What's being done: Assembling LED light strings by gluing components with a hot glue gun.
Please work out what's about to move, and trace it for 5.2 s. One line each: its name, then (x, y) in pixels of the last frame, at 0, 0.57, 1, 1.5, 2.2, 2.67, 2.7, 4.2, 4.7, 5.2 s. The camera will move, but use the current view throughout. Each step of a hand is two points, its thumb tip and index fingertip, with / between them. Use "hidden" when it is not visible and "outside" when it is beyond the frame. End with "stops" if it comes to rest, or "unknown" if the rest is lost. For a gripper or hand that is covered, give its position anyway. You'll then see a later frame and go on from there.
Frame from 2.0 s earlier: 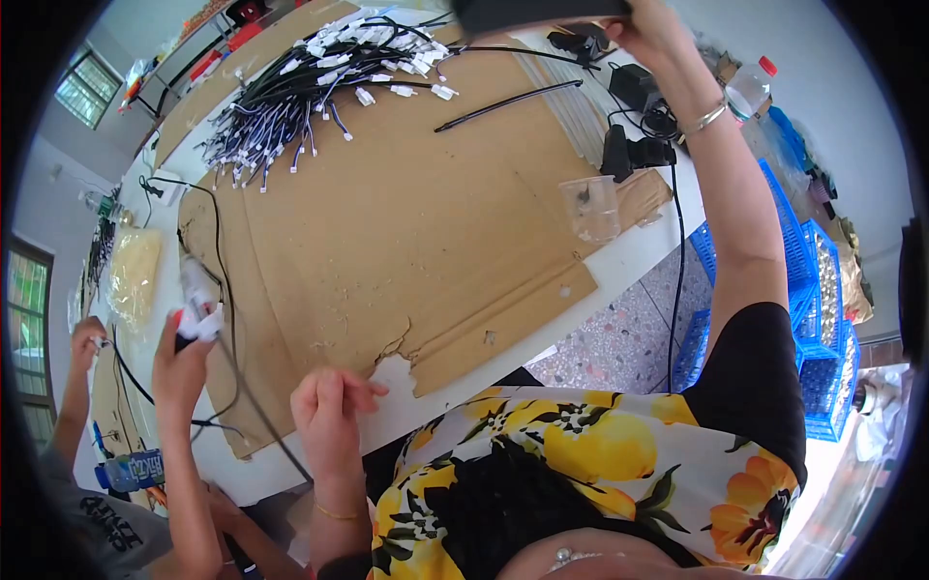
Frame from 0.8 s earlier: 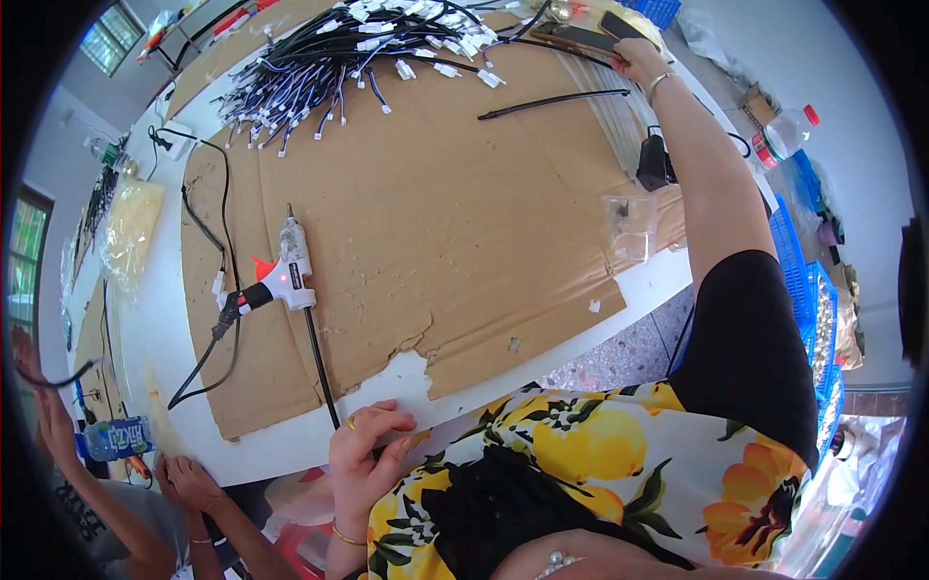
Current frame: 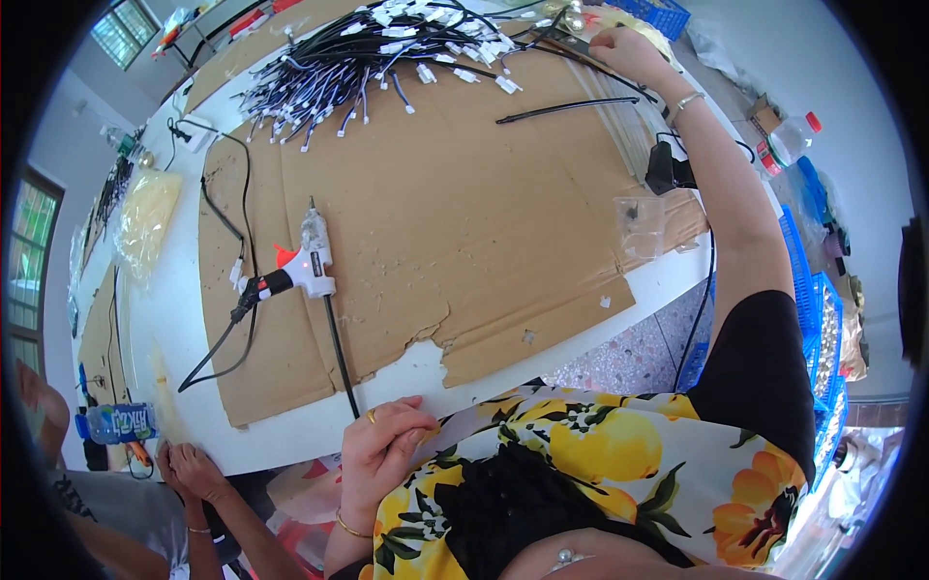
black glue stick with melted tip: (568, 104) (570, 105) (564, 99) (504, 128) (498, 176) (468, 158) (465, 158) (436, 204) stops
bundle of clear glue sticks: (629, 119) (629, 119) (629, 119) (629, 119) (629, 119) (629, 119) (629, 119) (629, 119) (629, 119) (640, 135)
left hand: (423, 428)/(427, 420) (382, 438)/(386, 436) (363, 438)/(365, 436) (339, 316)/(338, 283) (514, 220)/(512, 217) (481, 200)/(487, 206) (479, 198)/(486, 205) (442, 220)/(447, 224) stops
right hand: (592, 50)/(595, 46) (587, 99)/(581, 95) (568, 97)/(569, 95) (497, 95)/(480, 89) (479, 149)/(472, 137) (567, 78)/(551, 75) (578, 73)/(562, 71) (634, 113)/(645, 120) (581, 115)/(605, 100) (591, 113)/(590, 105)

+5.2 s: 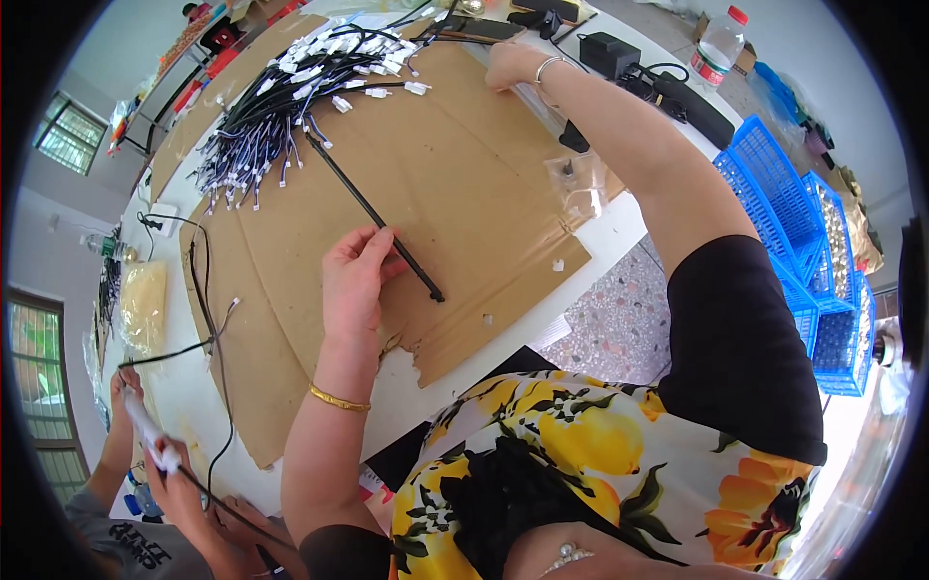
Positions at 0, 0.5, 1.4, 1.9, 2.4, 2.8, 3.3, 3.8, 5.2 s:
black glue stick with melted tip: (373, 216) (384, 203) (464, 131) (465, 82) stops
bundle of clear glue sticks: (528, 90) (544, 73) (625, 129) (680, 179) (652, 141) (628, 112) (565, 24) outside (271, 85)
clear plastic container: (578, 186) (578, 186) (578, 186) (578, 186) (650, 207) (613, 332) hidden hidden hidden
left hand: (385, 227)/(392, 231) (386, 204)/(396, 207) (462, 122)/(461, 128) (495, 104)/(485, 114) (655, 216)/(652, 203) (611, 346)/(617, 337) (465, 328)/(461, 317) (426, 450)/(434, 438) (365, 145)/(369, 153)
right hand: (509, 83)/(509, 76) (501, 63)/(488, 59) outside outside/(589, 8) outside/(590, 8) outside outside (444, 2)/(437, 13) (670, 139)/(615, 144)

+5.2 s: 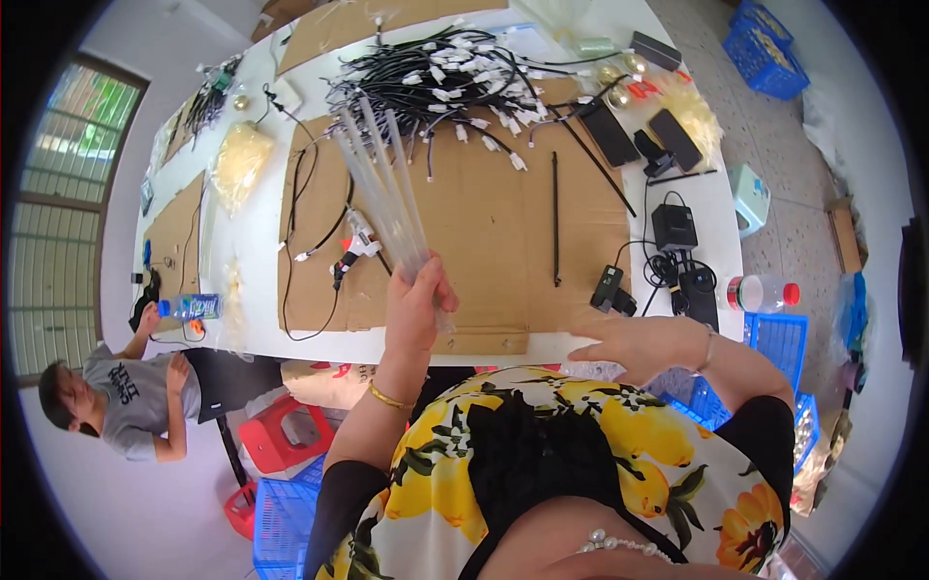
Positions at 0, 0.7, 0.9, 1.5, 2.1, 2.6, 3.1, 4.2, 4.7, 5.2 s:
black glue stick with melted tip: (556, 217) (556, 217) (556, 217) (556, 217) (556, 217) (556, 217) (556, 217) (550, 218) (591, 156) (604, 201)
long black glue stick: (595, 162) (595, 162) (595, 162) (595, 162) (595, 162) (595, 162) (595, 162) (595, 162) (593, 150) (602, 195)
bundle of clear glue sticks: (392, 210) (489, 163) (491, 146) (643, 33) (589, 40) hidden hidden hidden hidden hidden
left hand: (436, 258)/(438, 257) (512, 250)/(507, 234) (518, 245)/(508, 224) (511, 225)/(516, 197) (507, 224)/(515, 199) (509, 230)/(518, 204) (509, 228)/(517, 203) (462, 299)/(472, 281) (412, 333)/(418, 316) (413, 330)/(419, 317)
right hand: (604, 366)/(567, 347) (468, 221)/(467, 222) (482, 188)/(477, 198) (621, 41)/(629, 53) (597, 18)/(599, 23) (556, 13)/(568, 14) (566, 27)/(570, 20) (561, 227)/(571, 228) (601, 171)/(609, 170) (616, 206)/(620, 203)

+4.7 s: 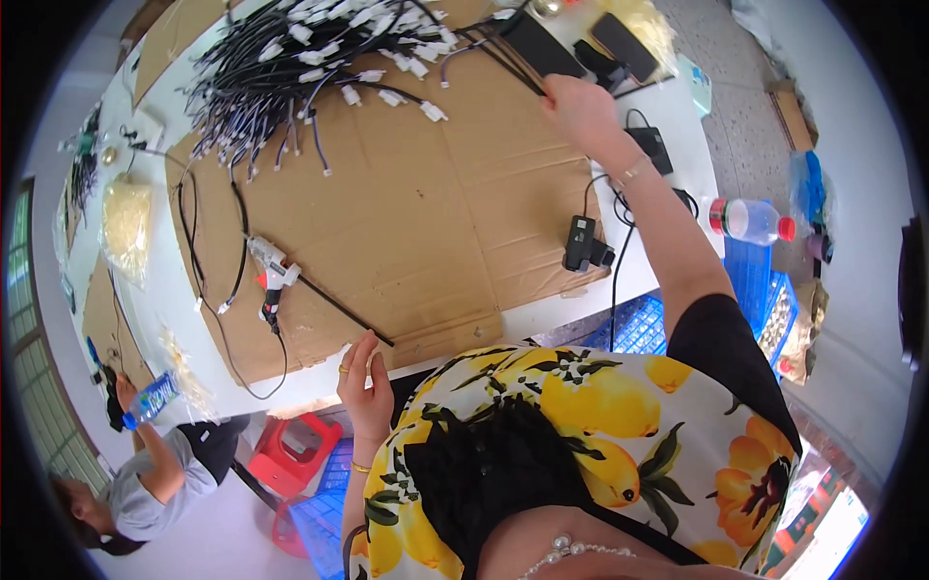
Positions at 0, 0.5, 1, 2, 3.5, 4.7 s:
black glue stick with melted tip: (531, 86) (555, 136) (522, 117) (492, 154) stops
long black glue stick: (530, 75) (551, 130) (510, 103) (506, 153) stops
left hand: (372, 356)/(372, 337) (373, 352)/(373, 336) (353, 359)/(349, 343) (256, 385)/(254, 386) (227, 367)/(224, 359) (219, 365)/(215, 352)
right hand: (544, 100)/(554, 97) (569, 138)/(571, 132) (532, 131)/(540, 126) (388, 196)/(372, 175) (368, 243)/(361, 235) (491, 118)/(501, 100)

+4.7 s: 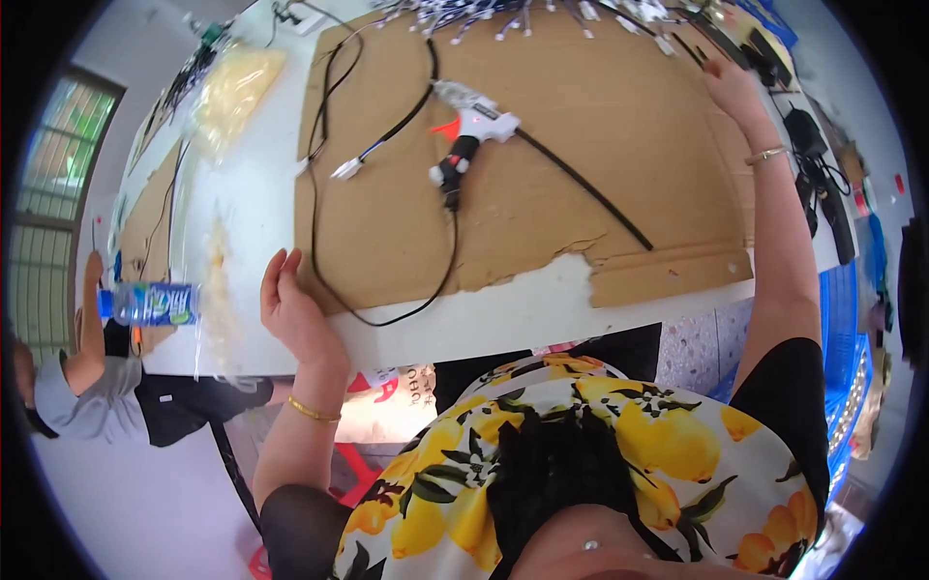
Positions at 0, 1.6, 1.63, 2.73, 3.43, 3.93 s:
white hot glue gun: (476, 119) (539, 102) (536, 102) (550, 122) (533, 135) (538, 134)
pair of black glue sticks: hidden (241, 176) (241, 176) (241, 176) (251, 163) outside
black cable with white connector: (421, 104) (413, 103) (410, 101) (371, 128) stops
left hand: (281, 273)/(283, 255) (355, 157)/(344, 161) (353, 156)/(343, 157) (231, 187)/(227, 154) (236, 200)/(236, 196) outside
right hand: (700, 64)/(702, 56) (587, 128)/(579, 107) (587, 127)/(580, 107) (586, 150)/(570, 121) (567, 169)/(562, 133) (569, 117)/(561, 62)

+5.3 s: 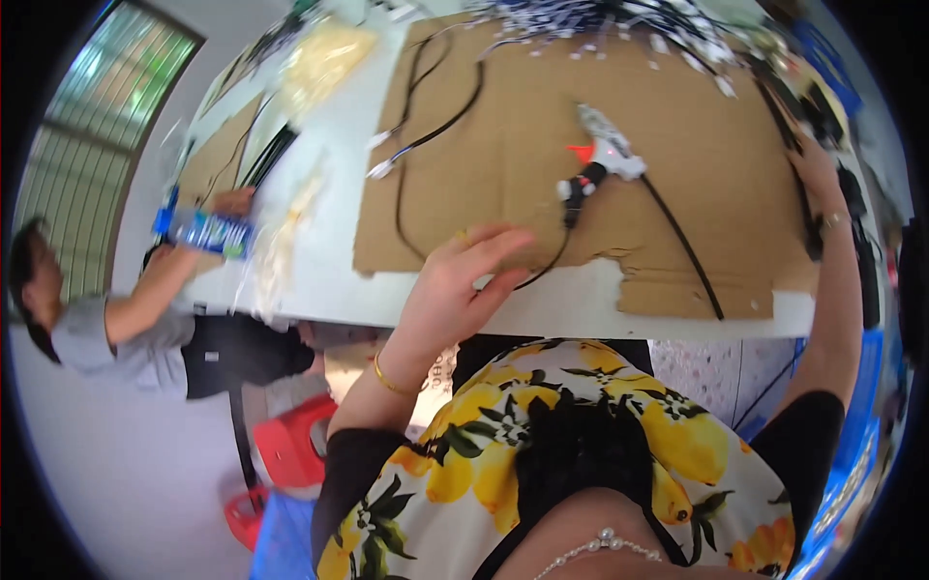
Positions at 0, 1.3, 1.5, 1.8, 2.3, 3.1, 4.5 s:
bundle of black glue sticks: (264, 162) (264, 167) (269, 160) (273, 155) (281, 141) (259, 176) (259, 176)
black cable with white connector: (457, 116) (457, 116) (457, 116) (457, 116) (457, 116) (457, 116) (411, 75)
left hand: (513, 271)/(525, 237) (265, 173)/(261, 176) (269, 165)/(264, 160) (272, 158)/(268, 160) (278, 133)/(267, 118) (386, 125)/(382, 116) (398, 99)/(390, 96)
right hand: (792, 150)/(797, 129) (723, 162)/(713, 131) (724, 175)/(716, 143) (710, 178)/(702, 144) (649, 190)/(654, 150) (649, 152)/(650, 129) (675, 157)/(666, 142)

